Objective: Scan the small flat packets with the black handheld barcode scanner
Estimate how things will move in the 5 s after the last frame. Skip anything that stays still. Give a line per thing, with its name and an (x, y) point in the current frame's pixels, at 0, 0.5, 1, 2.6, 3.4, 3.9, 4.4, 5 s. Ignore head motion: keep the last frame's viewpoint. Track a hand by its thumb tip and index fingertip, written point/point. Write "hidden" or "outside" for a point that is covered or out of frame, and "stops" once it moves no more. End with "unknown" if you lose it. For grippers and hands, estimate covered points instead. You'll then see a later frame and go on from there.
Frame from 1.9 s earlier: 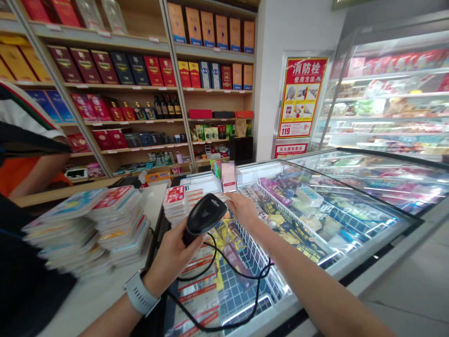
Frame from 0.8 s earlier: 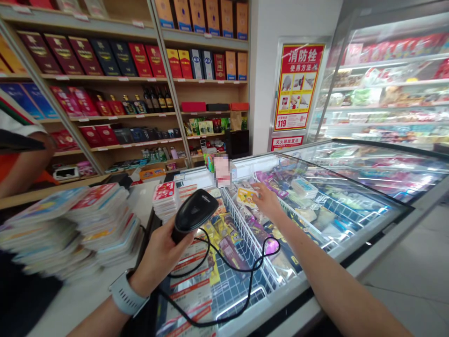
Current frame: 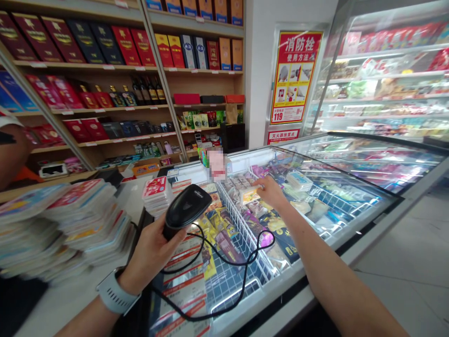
black handheld barcode scanner: (187, 209) (187, 208) (188, 208) (196, 207) (207, 206) (213, 208) stops
flat packet with yellow label: (250, 195) (251, 197) (252, 188) (247, 175) (243, 175) stops
left hand: (188, 228)/(185, 214) (187, 228)/(186, 213) (188, 228)/(186, 215) (195, 225)/(194, 208) (201, 223)/(201, 205) (203, 228)/(208, 208) (201, 224)/(206, 204) (201, 225)/(206, 205)
right hand: (261, 189)/(254, 185) (256, 190)/(251, 186) (251, 193)/(248, 181) (253, 181)/(254, 179) stops

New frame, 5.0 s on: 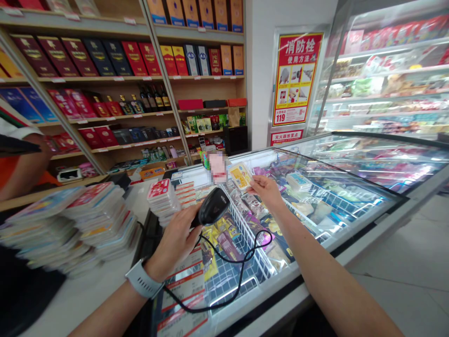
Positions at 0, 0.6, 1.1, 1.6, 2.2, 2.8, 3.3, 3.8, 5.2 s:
black handheld barcode scanner: (212, 208) (212, 208) (211, 208) (209, 210) (209, 211) (210, 212) (209, 211) (208, 210) (202, 208)
flat packet with yellow label: (241, 176) (240, 176) (241, 177) (271, 170) (298, 175) (298, 178) (298, 178) (296, 178) (300, 177)
left hand: (201, 224)/(205, 205) (201, 225)/(207, 206) (200, 225)/(205, 206) (199, 227)/(202, 207) (199, 227)/(203, 207) (199, 228)/(201, 209) (199, 227)/(200, 207) (197, 227)/(200, 207) (191, 227)/(195, 207)
right hand: (249, 182)/(249, 179) (248, 182)/(248, 179) (249, 182)/(250, 179) (277, 175)/(277, 174) (311, 176)/(311, 175) (297, 180)/(309, 172) (298, 184)/(308, 175) (295, 189)/(306, 174) (262, 183)/(264, 174)

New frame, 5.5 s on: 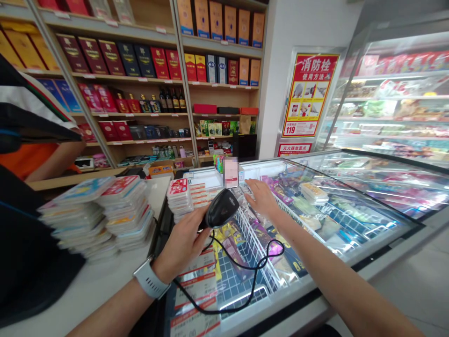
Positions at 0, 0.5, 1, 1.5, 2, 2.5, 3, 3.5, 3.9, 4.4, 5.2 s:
flat packet with red label: (178, 186) (178, 186) (178, 186) (191, 185) (215, 187) (244, 193) (269, 190) (273, 192) (268, 192) (269, 194) (265, 192)
left hand: (209, 227)/(214, 208) (209, 226)/(213, 207) (207, 225)/(212, 209) (206, 225)/(212, 207) (208, 225)/(212, 207) (208, 227)/(213, 209) (210, 227)/(214, 209) (211, 227)/(214, 210) (212, 225)/(215, 207) (216, 224)/(219, 206) (220, 218)/(221, 202)
right hand: (246, 194)/(245, 182) (212, 200)/(205, 182) (196, 197)/(182, 184) (201, 197)/(194, 181) (223, 198)/(217, 186) (254, 200)/(247, 189) (273, 191)/(274, 191) (278, 190)/(278, 186) (276, 199)/(273, 185) (276, 197)/(274, 193) (275, 196)/(274, 194)

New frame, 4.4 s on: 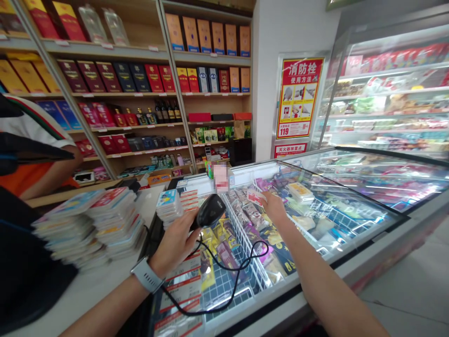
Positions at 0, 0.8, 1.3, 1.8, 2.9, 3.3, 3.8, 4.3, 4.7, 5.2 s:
flat packet with red label: (256, 197) (252, 194) (249, 187) (246, 185) (241, 189) stops
right hand: (263, 199)/(261, 195) (262, 198)/(261, 196) (257, 191)/(258, 191) (254, 191)/(255, 191) (250, 194)/(251, 194) stops

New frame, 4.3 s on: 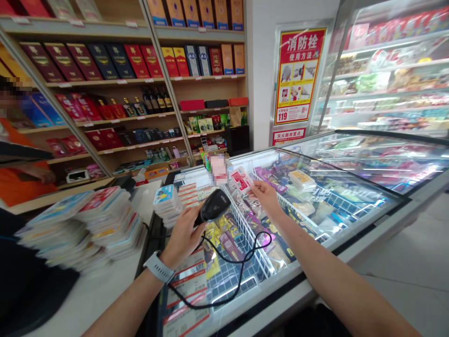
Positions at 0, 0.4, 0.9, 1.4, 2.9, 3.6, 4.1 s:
flat packet with red label: (241, 180) (242, 180) (241, 180) (243, 179) (303, 174) stops
right hand: (250, 186)/(250, 185) (251, 185)/(251, 185) (251, 186)/(251, 185) (252, 184)/(252, 184) (312, 181)/(312, 176) (302, 182)/(307, 174) (298, 181)/(305, 170)

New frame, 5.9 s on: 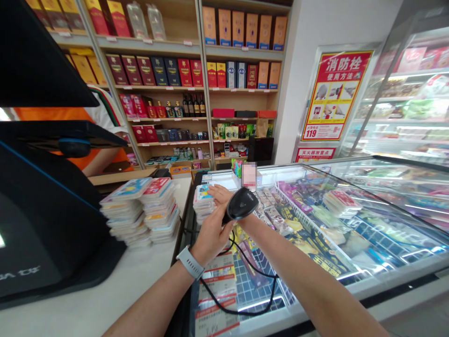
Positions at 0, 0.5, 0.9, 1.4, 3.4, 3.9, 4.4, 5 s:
black handheld barcode scanner: (240, 205) (241, 206) (241, 206) (243, 209) (245, 209) (246, 210) stops
flat packet with blue label: (204, 193) (239, 193) (271, 193) (288, 198) (294, 193) stops
right hand: (214, 199)/(205, 193) (239, 200)/(235, 191) (277, 198)/(274, 193) (292, 201)/(293, 196) (299, 199)/(299, 194) stops

